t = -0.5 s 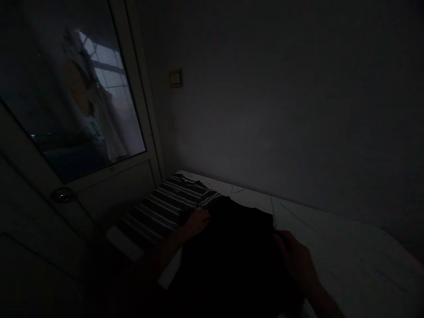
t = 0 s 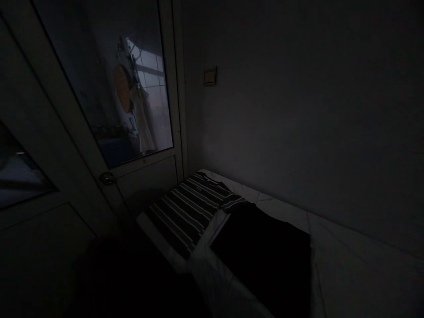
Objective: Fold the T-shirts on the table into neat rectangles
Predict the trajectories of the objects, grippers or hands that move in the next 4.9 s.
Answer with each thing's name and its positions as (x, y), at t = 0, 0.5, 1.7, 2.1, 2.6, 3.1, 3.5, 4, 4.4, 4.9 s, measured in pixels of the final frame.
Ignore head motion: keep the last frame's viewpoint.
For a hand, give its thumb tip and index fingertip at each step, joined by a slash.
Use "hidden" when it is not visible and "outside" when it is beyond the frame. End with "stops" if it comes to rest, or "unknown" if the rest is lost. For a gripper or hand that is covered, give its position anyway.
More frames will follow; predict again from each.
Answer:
black T-shirt: (201, 235) (151, 207) (195, 188) (193, 200) (191, 206) stops
black T-shirt: (268, 252) (268, 252) (268, 252) (268, 252) (259, 249) (259, 251) (263, 250) (257, 262) (252, 273) (255, 270)

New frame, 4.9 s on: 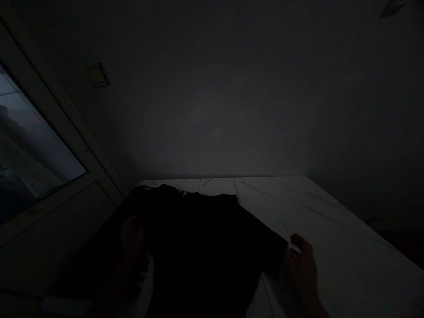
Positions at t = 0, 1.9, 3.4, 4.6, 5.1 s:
black T-shirt: (205, 256) (92, 250) (121, 237) stops
right hand: (278, 242)/(282, 228) (153, 191)/(156, 191) (191, 208)/(190, 198) (235, 200)/(229, 196) (236, 248)/(226, 236)

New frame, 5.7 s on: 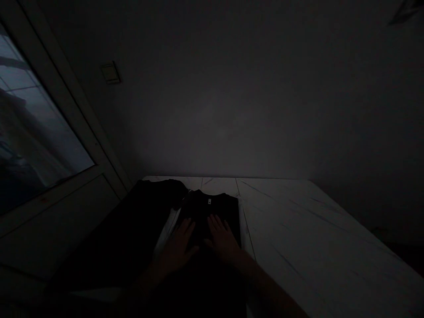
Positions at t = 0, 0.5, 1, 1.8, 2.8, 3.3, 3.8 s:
black T-shirt with white neck label: (202, 261) (205, 254) (203, 256) (208, 242) (148, 239) (69, 235) (147, 216)
left hand: (192, 250)/(194, 232) (186, 230)/(196, 223) unknown
right hand: (205, 241)/(206, 225) (221, 221)/(216, 217) (287, 237)/(296, 224) (234, 203)/(234, 201) unknown

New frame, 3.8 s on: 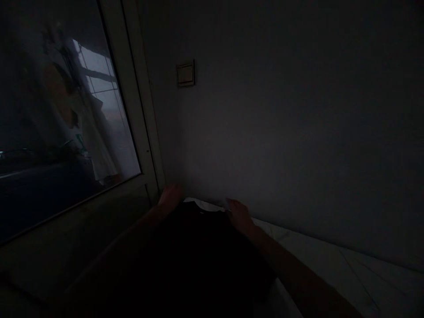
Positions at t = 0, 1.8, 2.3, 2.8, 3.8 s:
black T-shirt with white neck label: (192, 269) hidden outside outside outside

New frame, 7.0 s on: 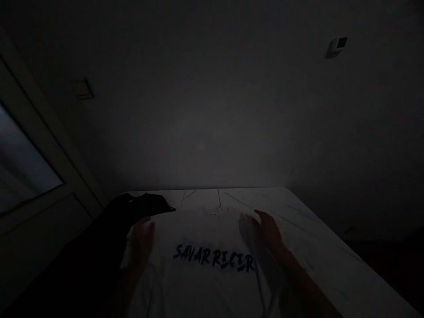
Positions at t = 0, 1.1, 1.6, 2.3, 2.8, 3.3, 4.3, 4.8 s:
white T-shirt with black lettering: (209, 274) (174, 306) outside (105, 240) (123, 248) (114, 257) (97, 274) (106, 261)
left hand: (155, 220)/(154, 216) (92, 300)/(104, 290) unknown
right hand: (255, 219)/(255, 211) (222, 272)/(218, 261) outside (134, 175)/(139, 180) (138, 209)/(140, 199) (137, 214)/(140, 205) (183, 241)/(182, 233) unknown

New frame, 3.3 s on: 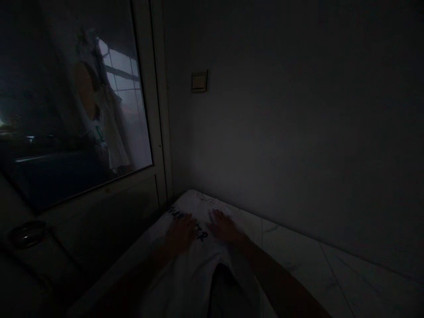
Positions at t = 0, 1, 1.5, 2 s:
white T-shirt with black lettering: (179, 261) (169, 280) (173, 263) (173, 263)
left hand: (194, 235)/(196, 224) (203, 304)/(207, 279) (187, 312)/(197, 287) (187, 303)/(197, 282)
right hand: (211, 225)/(212, 213) outside/(278, 295) unknown

